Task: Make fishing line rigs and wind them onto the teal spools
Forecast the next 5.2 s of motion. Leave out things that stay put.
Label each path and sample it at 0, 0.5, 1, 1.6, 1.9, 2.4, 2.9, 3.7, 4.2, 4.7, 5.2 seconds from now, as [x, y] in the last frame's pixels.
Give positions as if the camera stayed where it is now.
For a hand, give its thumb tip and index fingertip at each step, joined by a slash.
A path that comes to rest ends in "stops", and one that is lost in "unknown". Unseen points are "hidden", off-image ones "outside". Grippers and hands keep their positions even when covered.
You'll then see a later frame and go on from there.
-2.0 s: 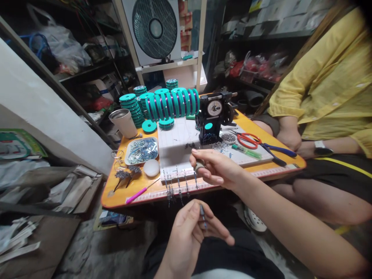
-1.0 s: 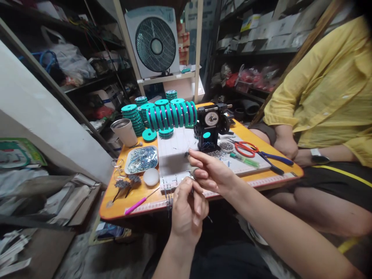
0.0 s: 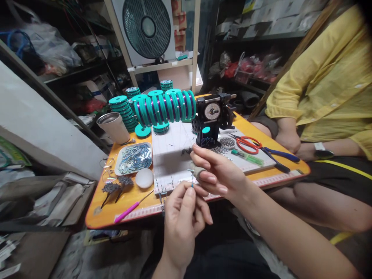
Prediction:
fishing line rig with blue beads and sinker: [192, 186] [196, 180] [192, 178] [191, 179] [192, 178] [191, 177] [191, 176] [201, 174] [201, 172] [201, 176] [200, 178]
left hand: [194, 185]/[205, 197] [194, 177]/[198, 185] [191, 179]/[190, 184] [191, 177]/[190, 188] [194, 175]/[190, 188] [192, 174]/[189, 188] [194, 172]/[191, 187] [208, 172]/[204, 173] [203, 170]/[201, 173] [204, 175]/[203, 182] [204, 178]/[199, 186]
right hand: [194, 145]/[207, 167] [198, 146]/[205, 165] [194, 172]/[190, 173] [193, 172]/[191, 176] [193, 175]/[192, 176] [192, 173]/[190, 176] [192, 171]/[192, 172] [206, 164]/[204, 164] [203, 165]/[202, 166] [203, 166]/[201, 168] [202, 166]/[200, 170]

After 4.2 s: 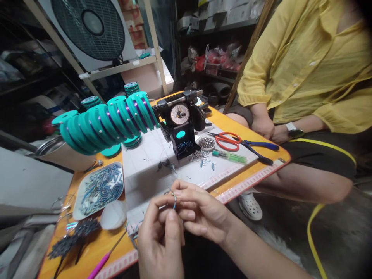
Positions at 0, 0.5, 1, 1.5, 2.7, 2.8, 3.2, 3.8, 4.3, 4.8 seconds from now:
fishing line rig with blue beads and sinker: [174, 204] [172, 213] [170, 218] [164, 225] [158, 228] [158, 229] [158, 234] [162, 225] [162, 228] [164, 252]
left hand: [174, 204]/[176, 202] [175, 214]/[178, 220] [175, 221]/[172, 229] [166, 226]/[168, 233] [161, 233]/[164, 233] [160, 232]/[164, 234] [157, 233]/[161, 242] [161, 229]/[167, 230] [162, 231]/[164, 234] [159, 234]/[172, 222]
right hand: [175, 194]/[176, 192] [173, 198]/[174, 198] [172, 200]/[171, 202] [164, 224]/[164, 221] [159, 224]/[156, 223] [155, 228]/[157, 224] [156, 222]/[157, 225] [162, 216]/[165, 216] [161, 215]/[163, 216] [164, 208]/[164, 212]

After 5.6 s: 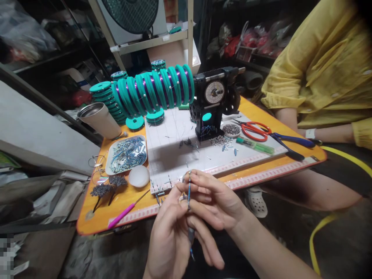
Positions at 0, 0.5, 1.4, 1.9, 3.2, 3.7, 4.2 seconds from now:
fishing line rig with blue beads and sinker: [189, 209] [188, 210] [190, 210] [189, 211] [182, 186] [175, 189] [182, 226]
left hand: [188, 198]/[199, 183] [185, 201]/[192, 183] [189, 205]/[202, 203] [190, 200]/[203, 195] [182, 190]/[190, 186] [178, 189]/[192, 191] [174, 190]/[200, 208]
right hand: [192, 177]/[190, 180] [191, 179]/[186, 183] [190, 195]/[188, 195] [189, 205]/[188, 196] [201, 189]/[198, 189] [178, 148]/[165, 164] [182, 143]/[189, 163]

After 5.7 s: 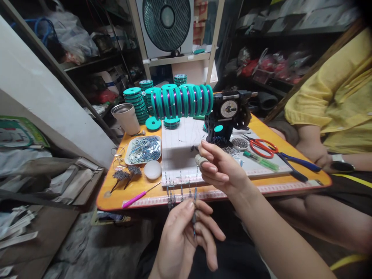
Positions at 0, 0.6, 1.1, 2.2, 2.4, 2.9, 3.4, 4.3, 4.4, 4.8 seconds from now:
fishing line rig with blue beads and sinker: [195, 208] [195, 195] [204, 197] [203, 196] [203, 199] [202, 212] [196, 218] [202, 193] [200, 195] [200, 200]
left hand: [191, 200]/[210, 212] [195, 198]/[210, 211] [199, 189]/[215, 194] [203, 181]/[211, 190] [201, 183]/[211, 194] [196, 191]/[213, 193] [196, 201]/[208, 205] [199, 175]/[207, 180] [198, 175]/[204, 180] [198, 181]/[204, 191]
right hand: [202, 142]/[211, 159] [206, 139]/[214, 156] [208, 150]/[200, 163] [207, 153]/[203, 166] [202, 151]/[202, 164] [204, 150]/[201, 164] [199, 196]/[196, 197] [201, 141]/[202, 158] [199, 141]/[206, 158] [199, 143]/[206, 159]

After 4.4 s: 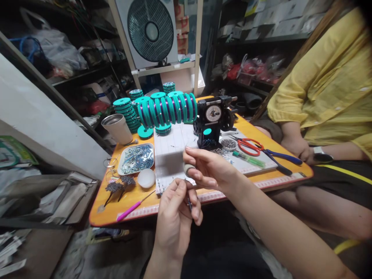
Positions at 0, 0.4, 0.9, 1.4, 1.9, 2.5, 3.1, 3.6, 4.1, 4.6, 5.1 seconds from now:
fishing line rig with blue beads and sinker: [189, 200] [190, 205] [190, 216] [190, 184] [191, 207] [191, 205] [191, 204] [194, 189] [193, 198] [191, 207] [191, 215]
left hand: [187, 180]/[192, 185] [187, 186]/[194, 195] [188, 192]/[194, 200] [191, 175]/[188, 176] [189, 181]/[194, 189] [188, 184]/[195, 193] [185, 178]/[188, 168] [193, 165]/[195, 175] [189, 174]/[196, 184] [188, 183]/[199, 182] [190, 208]/[199, 212]
right hand: [186, 147]/[193, 164] [186, 150]/[193, 164] [187, 149]/[194, 164] [189, 148]/[192, 165] [188, 148]/[194, 164] [188, 148]/[194, 164] [188, 148]/[180, 160] [192, 140]/[193, 154] [187, 139]/[198, 152] [189, 139]/[191, 154] [193, 194]/[186, 200]

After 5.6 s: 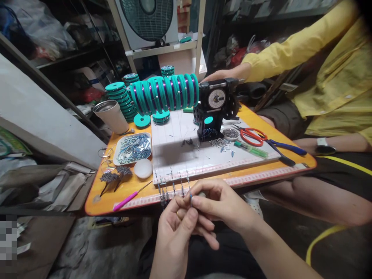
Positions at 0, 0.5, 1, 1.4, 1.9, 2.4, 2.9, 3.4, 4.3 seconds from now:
fishing line rig with blue beads and sinker: [191, 200] [190, 202] [190, 207] [192, 206] [191, 205] [186, 200] [197, 194] [202, 194] [198, 199]
left hand: [199, 206]/[198, 209] [191, 205]/[201, 214] [187, 206]/[199, 221] [188, 207]/[200, 222] [189, 203]/[201, 218] [197, 204]/[183, 182] [194, 204]/[195, 190] [161, 108]/[174, 89] [192, 195]/[207, 222]
right hand: [192, 200]/[189, 203] [190, 202]/[189, 205] [193, 196]/[188, 199] [188, 183]/[188, 185] [188, 180]/[184, 187] [178, 143]/[176, 144] [193, 142]/[191, 158] [198, 145]/[191, 161] [194, 158]/[198, 173]

